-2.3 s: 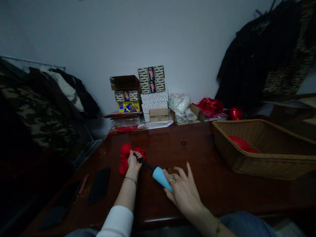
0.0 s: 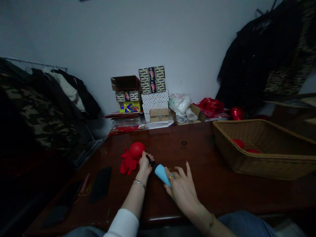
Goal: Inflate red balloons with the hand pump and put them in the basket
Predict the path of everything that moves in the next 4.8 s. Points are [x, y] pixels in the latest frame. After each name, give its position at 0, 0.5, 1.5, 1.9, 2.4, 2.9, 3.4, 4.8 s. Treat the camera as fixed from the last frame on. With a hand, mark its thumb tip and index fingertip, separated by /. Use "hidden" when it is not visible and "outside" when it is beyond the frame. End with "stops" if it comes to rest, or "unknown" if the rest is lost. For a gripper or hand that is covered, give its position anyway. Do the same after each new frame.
red balloon: [137, 150] [130, 146] [130, 146] [135, 149] [140, 150] [130, 143] [141, 149] [142, 149]
left hand: [145, 150]/[147, 154] [138, 147]/[139, 150] [138, 146]/[140, 148] [143, 150]/[145, 153] [149, 152]/[151, 155] [137, 144]/[139, 147] [149, 151]/[151, 154] [150, 151]/[152, 154]

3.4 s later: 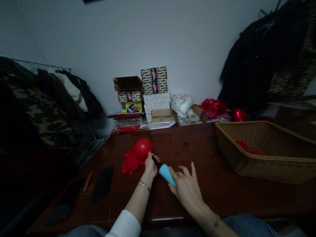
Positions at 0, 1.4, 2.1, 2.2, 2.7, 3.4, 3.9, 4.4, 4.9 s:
red balloon: [143, 149] [144, 149] [134, 143] [134, 145] [138, 147] [139, 146] [138, 149] [128, 146] [143, 148]
left hand: [151, 151]/[153, 155] [152, 152]/[154, 155] [141, 145]/[143, 147] [144, 146]/[145, 149] [149, 149]/[150, 153] [148, 148]/[149, 151] [149, 149]/[151, 152] [136, 144]/[139, 147] [152, 151]/[154, 155]

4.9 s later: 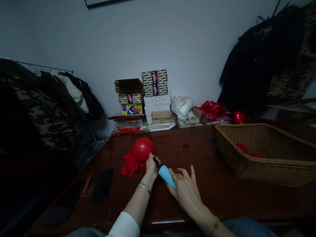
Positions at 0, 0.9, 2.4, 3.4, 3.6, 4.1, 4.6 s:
red balloon: [143, 149] [134, 148] [143, 147] [146, 145] [145, 147] [138, 146] [142, 147]
left hand: [151, 152]/[154, 157] [142, 149]/[144, 153] [151, 150]/[153, 154] [153, 149]/[155, 154] [153, 150]/[155, 155] [145, 146]/[146, 150] [150, 149]/[152, 154]
right hand: [169, 184]/[169, 169] [170, 187]/[169, 171] [168, 182]/[169, 168] [169, 182]/[170, 169] [167, 183]/[169, 169] [172, 193]/[172, 173] [169, 185]/[170, 170]

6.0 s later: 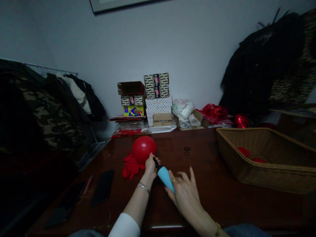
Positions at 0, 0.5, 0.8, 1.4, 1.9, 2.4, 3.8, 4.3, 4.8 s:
red balloon: [144, 149] [136, 148] [138, 148] [141, 149] [137, 147] [144, 148] [142, 148] [137, 147] [136, 149]
left hand: [153, 153]/[155, 157] [144, 150]/[144, 152] [147, 151]/[148, 154] [151, 152]/[152, 156] [147, 149]/[148, 152] [154, 151]/[155, 155] [153, 153]/[154, 156] [143, 148]/[145, 151] [147, 151]/[150, 156]
right hand: [168, 186]/[169, 171] [172, 195]/[172, 176] [172, 189]/[171, 173] [169, 189]/[170, 173] [173, 191]/[173, 174] [169, 184]/[170, 170] [167, 186]/[169, 171] [171, 190]/[170, 172] [170, 188]/[170, 173]

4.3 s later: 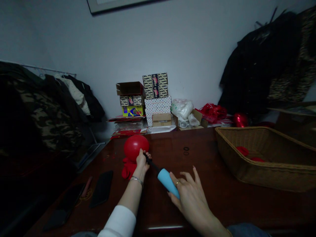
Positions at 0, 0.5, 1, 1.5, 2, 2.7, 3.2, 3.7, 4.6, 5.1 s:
red balloon: [136, 148] [136, 149] [139, 150] [132, 148] [136, 150] [134, 149] [141, 147] [139, 147] [142, 144] [134, 144]
left hand: [142, 149]/[145, 152] [146, 152]/[150, 157] [148, 152]/[152, 157] [141, 147]/[145, 152] [146, 150]/[150, 156] [142, 148]/[146, 151] [150, 151]/[153, 156] [150, 149]/[151, 153] [152, 150]/[154, 155] [143, 148]/[143, 151]
right hand: [171, 191]/[170, 173] [170, 189]/[170, 173] [168, 187]/[168, 171] [170, 188]/[170, 171] [169, 185]/[169, 170] [169, 186]/[169, 170] [170, 183]/[170, 169] [169, 183]/[169, 168] [170, 181]/[170, 168] [172, 190]/[171, 173]

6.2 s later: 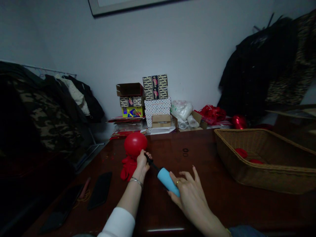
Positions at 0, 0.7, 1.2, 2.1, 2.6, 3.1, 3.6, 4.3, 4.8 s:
red balloon: [136, 144] [140, 148] [131, 150] [137, 147] [133, 147] [141, 148] [142, 148] [144, 148] [130, 145]
left hand: [145, 149]/[145, 152] [150, 153]/[151, 156] [142, 151]/[142, 153] [151, 151]/[151, 155] [144, 149]/[144, 151] [151, 153]/[152, 157] unknown

